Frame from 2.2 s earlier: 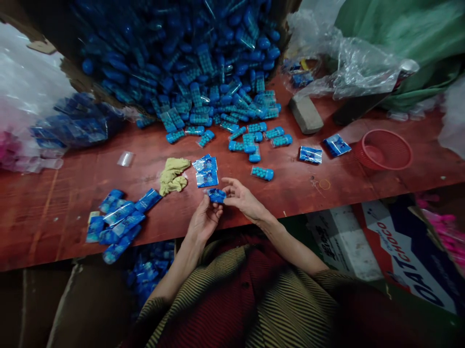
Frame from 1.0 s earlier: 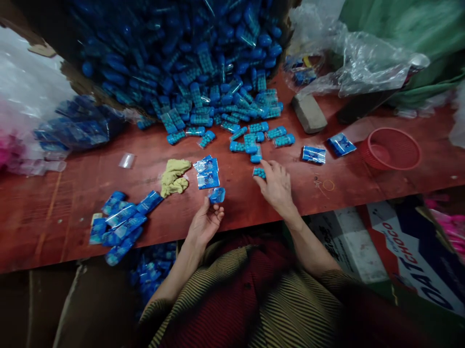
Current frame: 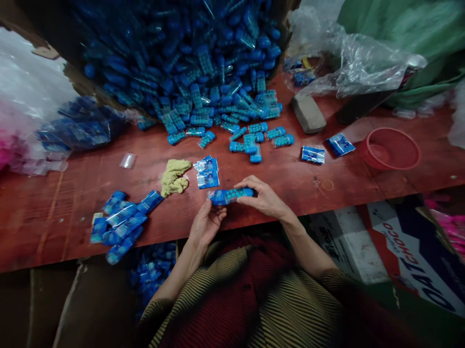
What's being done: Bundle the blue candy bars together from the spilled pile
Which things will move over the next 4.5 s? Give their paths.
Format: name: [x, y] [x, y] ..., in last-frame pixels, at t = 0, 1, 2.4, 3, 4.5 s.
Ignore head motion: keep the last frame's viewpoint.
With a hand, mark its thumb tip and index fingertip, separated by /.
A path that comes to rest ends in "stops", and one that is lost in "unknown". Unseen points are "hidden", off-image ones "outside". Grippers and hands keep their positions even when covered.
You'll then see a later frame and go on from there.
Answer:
blue candy bottle: [238, 194] [224, 203] [223, 207] [223, 203] [132, 218]
blue printed wrapper sleeve: [218, 198] [215, 202] [220, 206] [220, 203] [132, 218]
left hand: [211, 197]/[216, 201] [214, 197]/[213, 198] [225, 207]/[227, 188] [223, 200]/[227, 194] [160, 190]/[149, 181]
right hand: [237, 199]/[233, 190] [225, 209]/[218, 198] [230, 220]/[219, 184] [228, 212]/[218, 189] [207, 184]/[208, 178]

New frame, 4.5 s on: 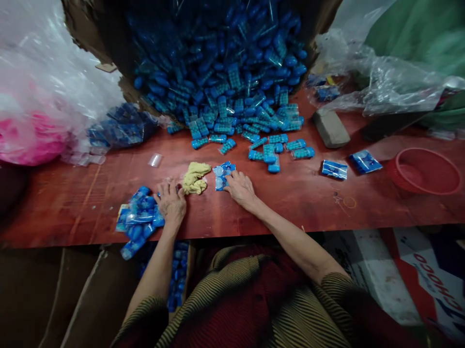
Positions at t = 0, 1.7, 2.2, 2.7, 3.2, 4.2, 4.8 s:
bunch of blue candy bottles: [265, 120] [265, 120] [265, 120] [258, 117] [274, 138] [277, 145] [277, 145]
left hand: [182, 188]/[172, 179] [194, 179]/[192, 171] [205, 134]/[193, 130] [221, 124]/[205, 120] [255, 131]/[246, 126] [211, 180]/[204, 169] [211, 188]/[205, 179]

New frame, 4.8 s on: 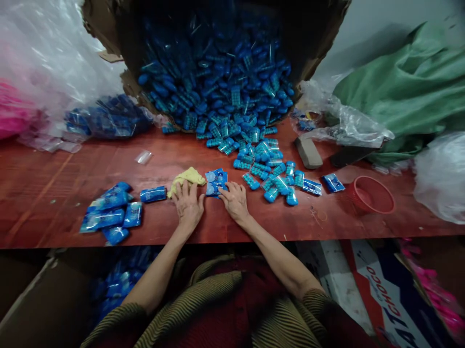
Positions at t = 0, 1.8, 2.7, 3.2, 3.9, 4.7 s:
blue printed wrapper sleeve: [214, 189] [215, 189] [220, 199] [220, 197] [221, 204] [220, 203]
right hand: [220, 195]/[217, 189] [222, 189]/[219, 186] [223, 193]/[223, 199] [226, 189]/[227, 199] [220, 196]/[223, 189] [242, 185]/[245, 176]

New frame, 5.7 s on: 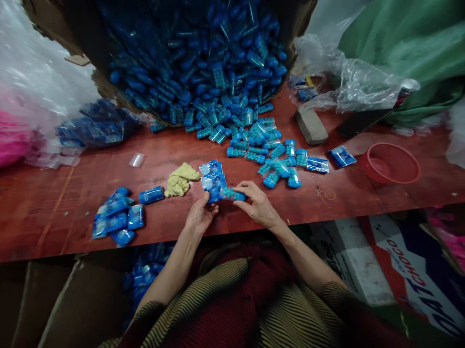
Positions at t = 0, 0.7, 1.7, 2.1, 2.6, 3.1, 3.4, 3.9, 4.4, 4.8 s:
blue candy bottle: [232, 194] [231, 195] [223, 200] [221, 202] [225, 203] [229, 204] stops
blue printed wrapper sleeve: [215, 194] [213, 195] [218, 198] [219, 200] [224, 201] [226, 202] stops
left hand: [209, 191]/[211, 195] [208, 188]/[208, 191] [220, 191]/[219, 190] [221, 198]/[223, 189] [227, 202]/[227, 194] [230, 200]/[234, 192] [230, 196]/[235, 189] [233, 199]/[238, 191] [232, 200]/[235, 189] [228, 199]/[233, 192]
right hand: [235, 201]/[230, 190] [234, 202]/[230, 192] [228, 205]/[222, 194] [225, 216]/[226, 181] [229, 221]/[224, 183] [233, 216]/[228, 182] [233, 215]/[228, 180] [235, 213]/[230, 182] [236, 207]/[229, 185] [232, 210]/[225, 188]

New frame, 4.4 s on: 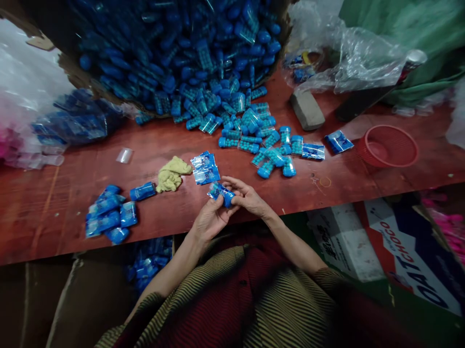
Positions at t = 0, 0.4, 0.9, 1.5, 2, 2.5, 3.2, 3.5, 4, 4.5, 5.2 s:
blue candy bottle: [222, 195] [221, 196] [135, 215] stops
blue printed wrapper sleeve: [221, 194] [220, 195] [132, 216] stops
blue printed wrapper sleeve: hidden hidden [204, 176] [204, 175] [204, 185] [206, 188] [207, 180] [209, 179] [210, 183] [213, 181] [215, 186]
left hand: [224, 193]/[227, 182] [219, 192]/[225, 185] [165, 192]/[176, 190] [205, 179]/[202, 181] [203, 182]/[200, 187] [204, 186]/[201, 186] [206, 174]/[205, 177] [211, 175]/[209, 176] [209, 180]/[206, 183] [212, 178]/[210, 178] [216, 180]/[215, 184]
right hand: [228, 201]/[220, 178] [224, 203]/[217, 181] [211, 179]/[207, 169] [210, 180]/[206, 174] [209, 171]/[206, 172] [206, 181]/[205, 179] [208, 173]/[212, 182] [212, 168]/[214, 177] [215, 180]/[211, 180] [213, 176]/[216, 183] [221, 172]/[225, 184]

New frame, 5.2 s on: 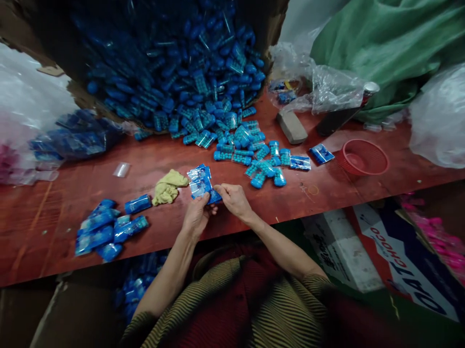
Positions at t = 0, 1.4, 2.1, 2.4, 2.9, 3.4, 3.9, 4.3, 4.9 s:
blue candy bottle: [258, 179] [258, 179] [233, 186] [234, 185] [235, 187] [228, 198] [230, 199] [229, 203] [229, 206]
blue printed wrapper sleeve: [211, 196] [217, 207] [210, 202] [209, 201] [209, 201] [207, 199] [208, 199] [208, 202] [206, 203]
left hand: [212, 190]/[212, 195] [212, 203]/[211, 208] [207, 202]/[207, 207] [205, 204]/[208, 205] [203, 200]/[206, 205] [203, 197]/[206, 203] [202, 196]/[205, 203] [201, 196]/[202, 200] [197, 195]/[196, 201]
right hand: [217, 183]/[221, 195] [216, 196]/[213, 188] [236, 191]/[234, 182] [236, 191]/[233, 181] [235, 188]/[233, 181] [231, 199]/[227, 192] [232, 199]/[231, 191] [232, 205]/[229, 196] [233, 205]/[229, 199]

